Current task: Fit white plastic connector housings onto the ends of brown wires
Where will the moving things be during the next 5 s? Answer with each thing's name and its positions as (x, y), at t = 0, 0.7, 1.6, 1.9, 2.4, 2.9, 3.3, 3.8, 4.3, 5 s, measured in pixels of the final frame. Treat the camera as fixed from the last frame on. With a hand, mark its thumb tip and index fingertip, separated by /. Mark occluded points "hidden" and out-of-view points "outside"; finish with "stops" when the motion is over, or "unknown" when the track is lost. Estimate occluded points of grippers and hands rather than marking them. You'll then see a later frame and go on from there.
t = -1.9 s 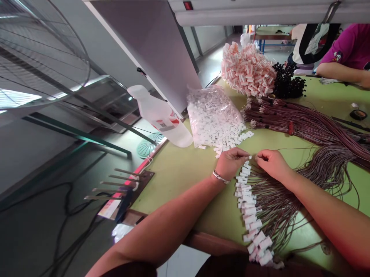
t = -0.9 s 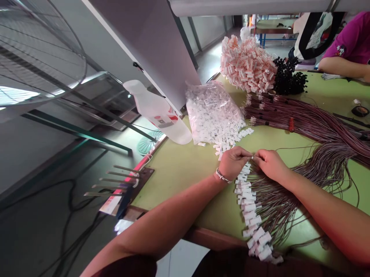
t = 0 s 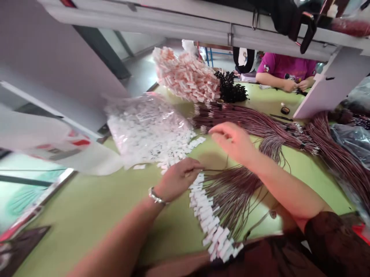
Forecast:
brown wire bundle with white connectors: (243, 183) (250, 186) (249, 184) (240, 171) (235, 155) (240, 171) (240, 165) (237, 153) (242, 157) (251, 166)
black tape roll: hidden hidden hidden hidden hidden hidden outside (270, 132) (234, 177) (237, 183)
left hand: (201, 170)/(205, 170) (247, 184)/(232, 185) (257, 211)/(236, 187) (222, 185)/(220, 180) (224, 173)/(222, 162) (227, 173)/(223, 175) (224, 172)/(222, 173) (223, 164)/(219, 167) (225, 172)/(223, 173) (228, 175)/(229, 176)
right hand: (212, 135)/(208, 135) (258, 206)/(259, 203) (245, 195)/(234, 170) (232, 182)/(230, 172) (231, 162)/(232, 160) (238, 175)/(236, 169) outside (278, 127)/(275, 129) (238, 180)/(240, 179) (239, 199)/(235, 196)

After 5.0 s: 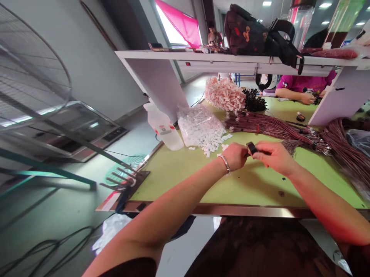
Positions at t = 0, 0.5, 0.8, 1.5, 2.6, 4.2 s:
brown wire bundle with white connectors: (263, 152) (256, 151) (258, 148) (259, 151) (263, 146) (264, 151)
black tape roll: (251, 148) (253, 136) (254, 139) (249, 141) (248, 156) (237, 155)
left hand: (246, 155)/(247, 157) (242, 159)/(242, 158) (250, 153)/(248, 152) (248, 157)/(245, 159) (247, 152)/(246, 152) (238, 157)/(239, 152)
right hand: (252, 156)/(250, 157) (254, 133)/(255, 137) (257, 139)/(256, 144) (250, 140)/(249, 144) (245, 163)/(248, 165) (237, 163)/(249, 166)

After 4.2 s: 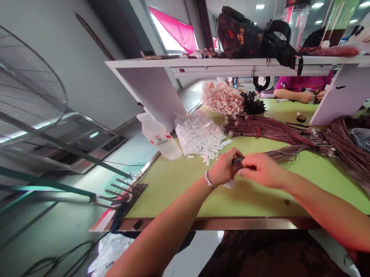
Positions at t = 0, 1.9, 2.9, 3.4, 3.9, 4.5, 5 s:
brown wire bundle with white connectors: (267, 157) (266, 165) (327, 150) (354, 144) stops
black tape roll: (238, 163) hidden (275, 178) (276, 180) (238, 151) stops
left hand: (240, 164)/(241, 160) (266, 173)/(262, 174) (260, 167)/(262, 165) (275, 188)/(274, 187) (237, 153)/(239, 153) (236, 152)/(239, 145) (239, 152)/(242, 150)
right hand: (239, 173)/(252, 176) (270, 191)/(265, 178) unknown

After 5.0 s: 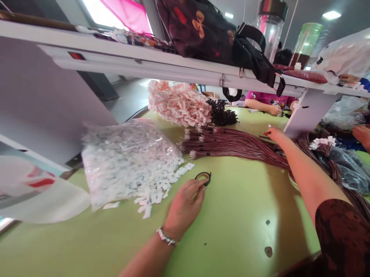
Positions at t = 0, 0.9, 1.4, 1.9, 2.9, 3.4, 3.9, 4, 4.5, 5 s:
brown wire bundle with bare metal terminals: hidden (291, 134) (278, 163) (257, 188) (251, 218) (250, 215) (252, 205) (250, 202) (250, 211) (249, 214)
black binding strip: hidden hidden hidden hidden (215, 192) (225, 179) (222, 181) (222, 181) (218, 183) (228, 174)
left hand: (204, 188)/(209, 182) (209, 191)/(214, 188) (253, 134)/(265, 140) (220, 153)/(218, 154) (236, 197)/(221, 202) (230, 195)/(228, 187) (225, 179)/(221, 184) (223, 181)/(219, 186) (226, 186)/(224, 191) (226, 186)/(224, 190)
right hand: (268, 137)/(268, 138) (295, 147)/(294, 149) (285, 175)/(289, 178) (283, 184)/(278, 180) (220, 189)/(223, 192) (233, 176)/(236, 177) outside outside (222, 187)/(216, 182) (231, 177)/(232, 178)

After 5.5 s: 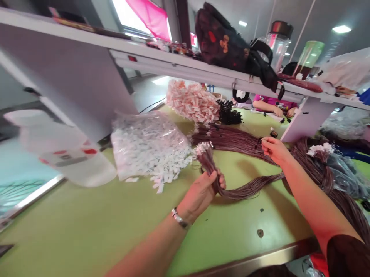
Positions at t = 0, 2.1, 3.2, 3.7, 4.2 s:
brown wire bundle with bare metal terminals: (246, 191) (249, 186) (237, 185) (244, 177) (244, 177)
left hand: (219, 174)/(218, 176) (216, 169)/(216, 174) (201, 184)/(205, 178) (143, 173)/(143, 180) (161, 191)/(155, 192)
right hand: (260, 143)/(260, 143) (283, 131)/(281, 131) (232, 190)/(231, 175) (192, 187)/(194, 185) (192, 182)/(193, 184)

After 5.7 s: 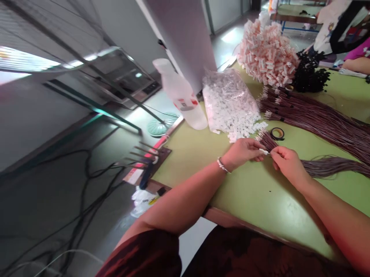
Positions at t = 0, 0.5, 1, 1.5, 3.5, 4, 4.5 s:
translucent plastic bottle with red label: (182, 96) (182, 96) (182, 96) (182, 96) outside outside outside
white connector housing: (264, 152) (265, 150) (264, 149) (264, 151) (256, 174) stops
single brown wire: (271, 154) (273, 151) (273, 151) (273, 153) (268, 177) stops
left hand: (266, 154)/(266, 152) (267, 151)/(265, 151) (266, 152)/(268, 148) (269, 153)/(268, 150) outside unknown
right hand: (271, 153)/(273, 161) (273, 153)/(274, 152) (275, 150)/(274, 154) (273, 152)/(272, 156) (268, 162)/(265, 166) (266, 163)/(265, 168) (270, 161)/(266, 163)

